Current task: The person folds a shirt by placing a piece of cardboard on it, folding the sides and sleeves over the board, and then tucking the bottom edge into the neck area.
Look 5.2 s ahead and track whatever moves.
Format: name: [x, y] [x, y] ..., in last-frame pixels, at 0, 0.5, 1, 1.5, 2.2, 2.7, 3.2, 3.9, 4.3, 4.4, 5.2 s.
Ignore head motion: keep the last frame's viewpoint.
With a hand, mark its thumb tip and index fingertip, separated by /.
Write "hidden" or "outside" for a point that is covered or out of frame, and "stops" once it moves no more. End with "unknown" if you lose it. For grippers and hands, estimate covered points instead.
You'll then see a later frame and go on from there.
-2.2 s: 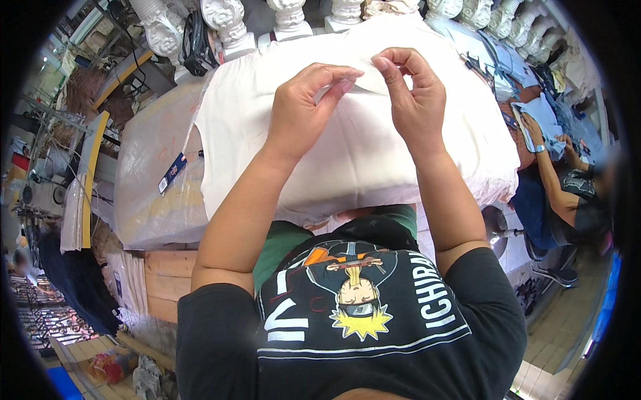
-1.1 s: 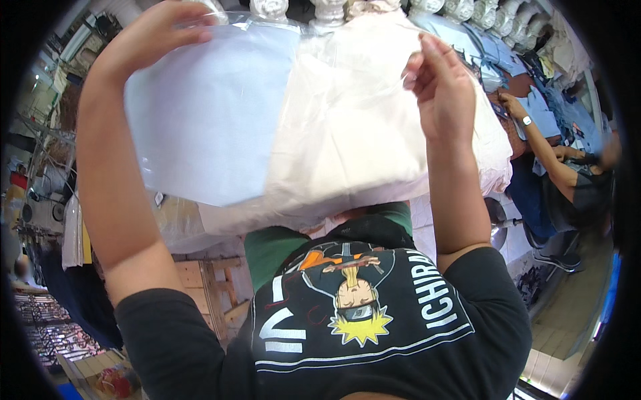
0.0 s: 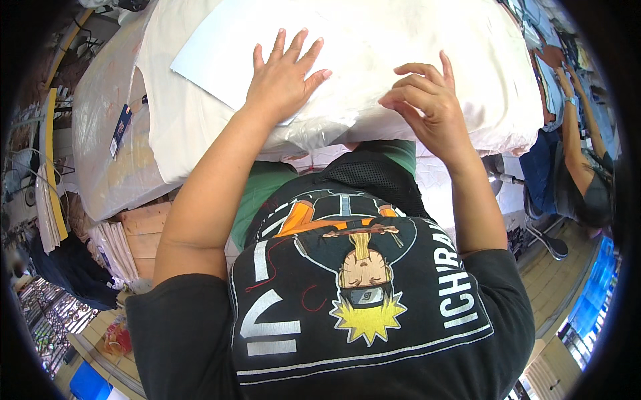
cardboard sheet, white on one side and grey on the other: [250, 58] [250, 58] [250, 58] [250, 58] [283, 49] [300, 67] [376, 16] [351, 13] stops
clear plastic bag: [301, 92] [299, 97] [301, 104] [321, 95] [344, 65] [296, 66] outside outside hidden hidden [188, 234]
right hand: [390, 104]/[390, 102] [343, 128]/[338, 120] [412, 164]/[414, 154] [379, 111]/[377, 100] [495, 70]/[480, 56] [382, 68]/[384, 63] [462, 41]/[453, 43] [449, 28]/[477, 10] [386, 10]/outside outside [206, 105]/[187, 107]

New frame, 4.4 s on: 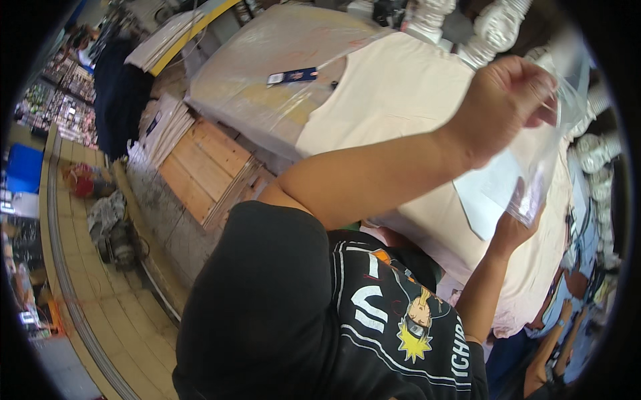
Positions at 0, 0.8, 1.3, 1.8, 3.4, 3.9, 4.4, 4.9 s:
clear plastic bag: [549, 135] [219, 186] [214, 164] [197, 158] stops
left hand: [542, 79]/[545, 84] [187, 200]/[189, 200] [175, 198]/[179, 196] [192, 160]/[178, 157] unknown
right hand: [516, 180]/[530, 169] [384, 144]/[375, 132] [359, 144]/[349, 135] [356, 147]/[346, 138] unknown

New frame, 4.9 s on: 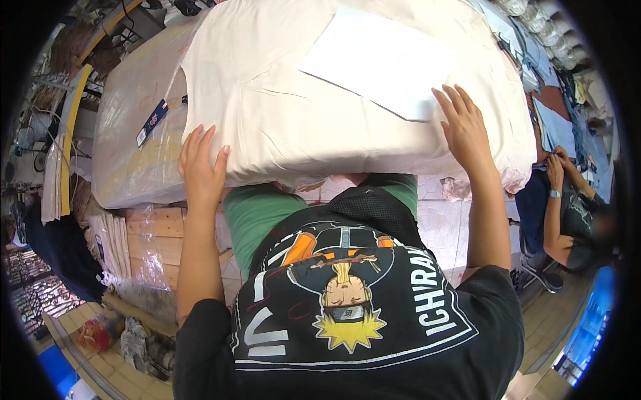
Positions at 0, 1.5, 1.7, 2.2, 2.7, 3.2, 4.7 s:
cardboard sheet, white on one side and grey on the other: [379, 62] [293, 104] [276, 107] [284, 108] [262, 88] [294, 78] [268, 74]
left hand: [224, 147]/[214, 128] [228, 95]/[199, 78] [349, 112]/[330, 49] [352, 91]/[334, 40] [291, 94]/[261, 68] [243, 87]/[228, 72] [195, 107]/[192, 98]
right hand: [448, 120]/[439, 91] [368, 41]/[354, 46] [358, 41]/[345, 44] [347, 58]/[339, 52] [315, 34]/[318, 22] [332, 25]/[335, 10] [201, 98]/[201, 96]

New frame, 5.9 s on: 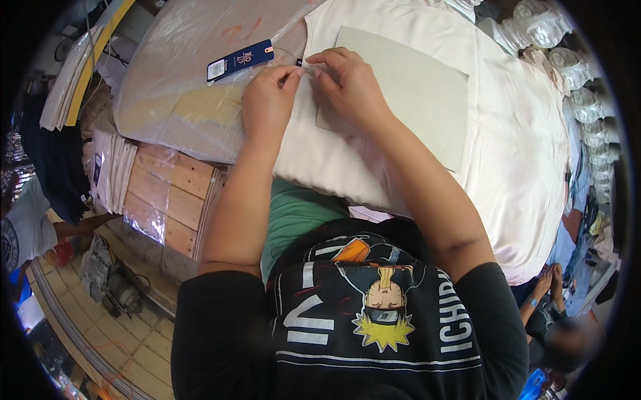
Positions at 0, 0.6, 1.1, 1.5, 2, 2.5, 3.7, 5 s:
small metal thread snips: hidden hidden hidden hidden hidden [480, 77] [422, 50] hidden
left hand: [301, 74]/[295, 69] [216, 86]/[221, 85] [178, 121]/[179, 122] [156, 129]/[147, 127] [210, 84]/[193, 90] [308, 83]/[308, 61] [153, 77]/[145, 78] [324, 78]/[311, 62]
right hand: [318, 73]/[316, 63] [329, 81]/[326, 60] [560, 240]/[565, 240] [537, 218]/[536, 220] [566, 248]/[569, 251] [472, 82]/[477, 66] [418, 59]/[418, 48] [551, 175]/[547, 164]

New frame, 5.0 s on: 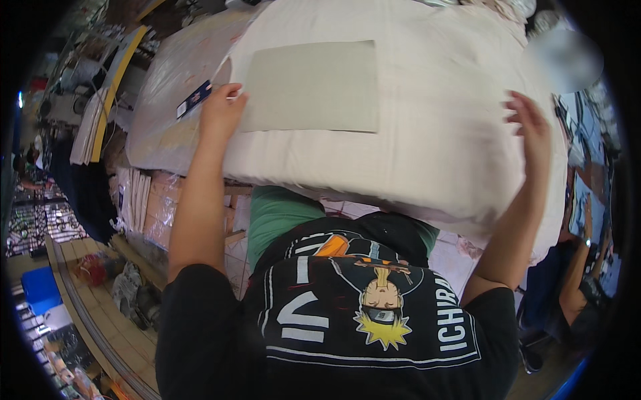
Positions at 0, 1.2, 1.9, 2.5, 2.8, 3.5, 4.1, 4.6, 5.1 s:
cardboard sheet, white on one side and grey on the other: [311, 87] [283, 92] [291, 93] stops
left hand: [245, 96]/[237, 87] [223, 114]/[224, 109] [299, 96]/[281, 72] [294, 99]/[277, 75] unknown
right hand: [516, 101]/[509, 92] [366, 88]/[368, 75] [368, 94]/[371, 79] [362, 97]/[368, 83] [361, 97]/[367, 84] [358, 101]/[363, 87] [385, 87]/[386, 69] [496, 148]/[500, 132] [482, 260]/[481, 260]

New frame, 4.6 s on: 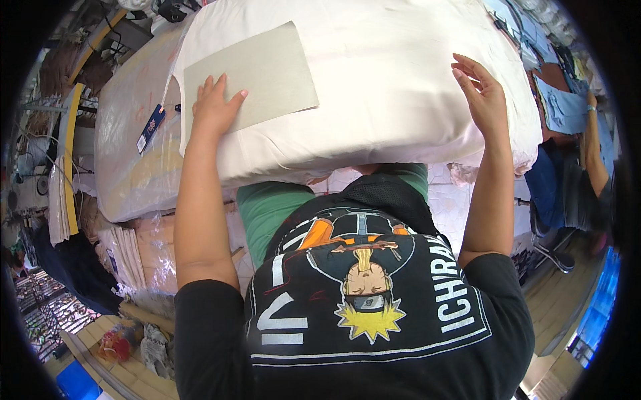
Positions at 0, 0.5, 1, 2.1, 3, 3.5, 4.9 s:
pale pink shirt: [346, 85] [346, 85] [343, 83] [332, 80] [355, 83] [341, 78] [332, 79]
left hand: [243, 92]/[221, 75] [249, 217]/[241, 209] [284, 198]/[271, 190] [122, 56]/[144, 29] [275, 36]/[294, 19] [241, 9]/[245, 6] [200, 132]/[190, 129]
right hand: [456, 70]/[454, 56] [481, 180]/[480, 181] [494, 163]/[491, 159] [536, 52]/[531, 45] [481, 38]/[484, 35] [476, 19]/[478, 14] outside

